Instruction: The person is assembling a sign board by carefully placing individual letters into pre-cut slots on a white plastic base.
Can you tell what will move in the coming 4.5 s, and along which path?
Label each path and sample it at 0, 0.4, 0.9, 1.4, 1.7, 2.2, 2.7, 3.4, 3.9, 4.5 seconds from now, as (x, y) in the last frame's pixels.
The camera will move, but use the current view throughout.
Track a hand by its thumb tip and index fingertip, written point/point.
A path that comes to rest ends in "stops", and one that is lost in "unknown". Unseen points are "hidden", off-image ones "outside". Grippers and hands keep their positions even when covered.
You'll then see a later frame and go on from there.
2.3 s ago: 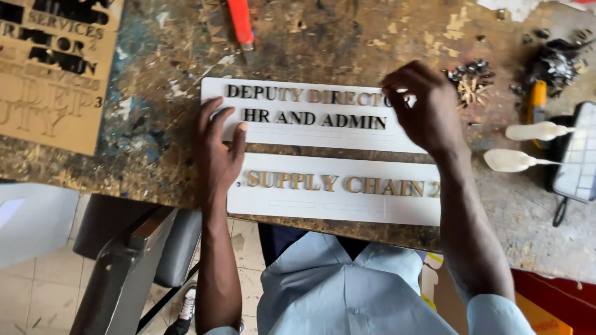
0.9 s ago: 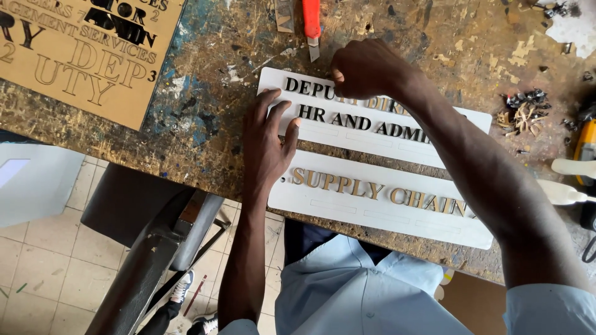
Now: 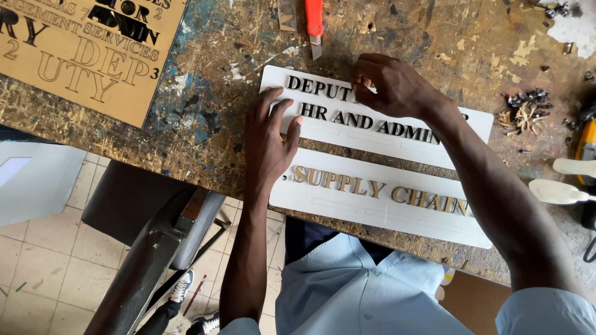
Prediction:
brown backing paper of letter T: (358, 86) (413, 90) (523, 121) (533, 114) (529, 117) (531, 121) (532, 116) hidden hidden hidden
left hand: (297, 117)/(293, 105) (300, 117)/(295, 105) (310, 120)/(302, 106) (311, 120)/(302, 104) (310, 119)/(301, 104) (308, 119)/(300, 102) (305, 120)/(297, 104) (301, 117)/(295, 105) stops
right hand: (353, 86)/(355, 85) (415, 89)/(413, 90) (542, 125)/(523, 119) (539, 113)/(534, 111) (546, 121)/(526, 115) (549, 117)/(528, 117) (548, 118)/(531, 104) (417, 115)/(413, 114) (358, 93)/(355, 92) (359, 92)/(355, 94)

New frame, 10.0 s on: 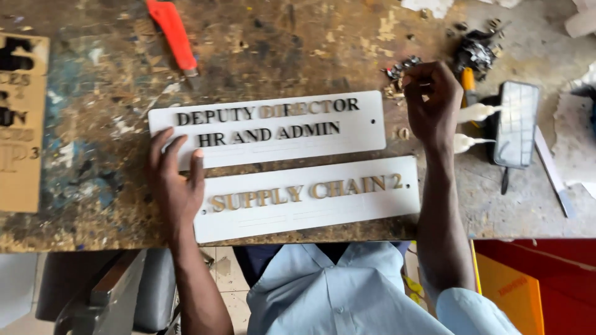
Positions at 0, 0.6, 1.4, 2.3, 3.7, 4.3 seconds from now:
brown backing paper of letter D: (265, 112) (265, 112) (265, 112) (267, 112) (265, 111) (283, 99)
right hand: (407, 78)/(410, 74) (429, 88)/(418, 80) (282, 106)/(278, 107) (265, 112)/(271, 112) (267, 111)/(266, 112) (276, 94)/(277, 96)

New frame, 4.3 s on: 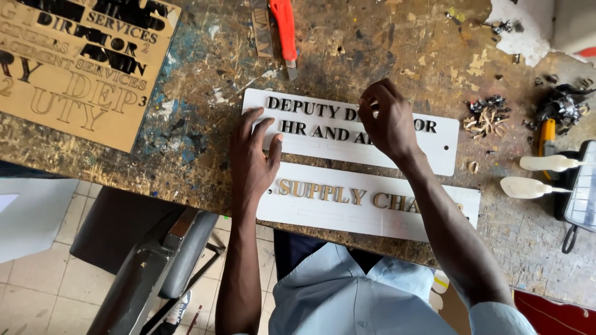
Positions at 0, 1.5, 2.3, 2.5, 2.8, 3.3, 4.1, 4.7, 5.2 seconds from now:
right hand: (365, 100)/(366, 102) (360, 118)/(361, 120) (357, 116)/(361, 119) (358, 114)/(362, 118) (360, 115)/(363, 119) (363, 119)/(365, 123) (370, 105)/(379, 102) (360, 116)/(360, 121) (359, 115)/(367, 120)

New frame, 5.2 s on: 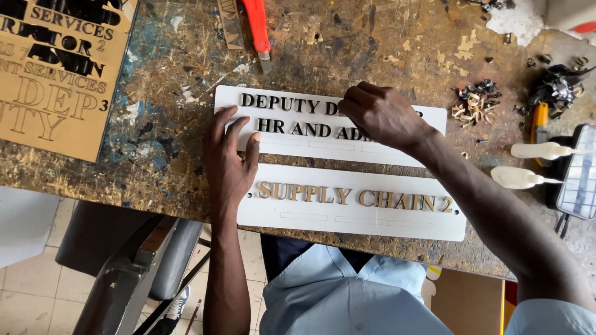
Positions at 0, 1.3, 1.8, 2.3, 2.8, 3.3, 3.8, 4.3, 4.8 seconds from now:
brown backing paper of letter I: hidden (341, 108) (342, 109) (343, 109) (344, 106) (350, 100) (470, 99) (512, 101) hidden
left hand: (256, 136)/(249, 123) (257, 135)/(250, 122) (257, 136)/(251, 122) (260, 137)/(252, 122) (259, 136)/(252, 123) (260, 138)/(253, 123) (266, 138)/(256, 124) (268, 139)/(259, 126) (260, 134)/(253, 121)
right hand: (346, 109)/(355, 114) (342, 112)/(349, 114) (341, 111)/(346, 114) (343, 109)/(345, 111) (346, 109)/(348, 113) (350, 101)/(349, 103) (485, 87)/(479, 89) (514, 104)/(522, 102) (381, 115)/(378, 116)

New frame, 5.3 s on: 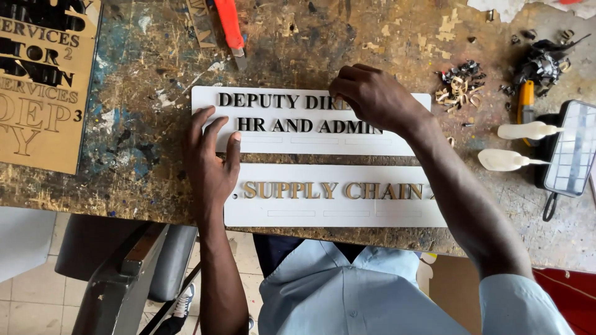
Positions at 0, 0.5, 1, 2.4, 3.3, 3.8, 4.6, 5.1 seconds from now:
right hand: (338, 94)/(336, 98) (345, 95)/(335, 99) (342, 96)/(337, 100) (451, 88)/(455, 85) (355, 99)/(355, 103) (344, 102)/(349, 104) stops

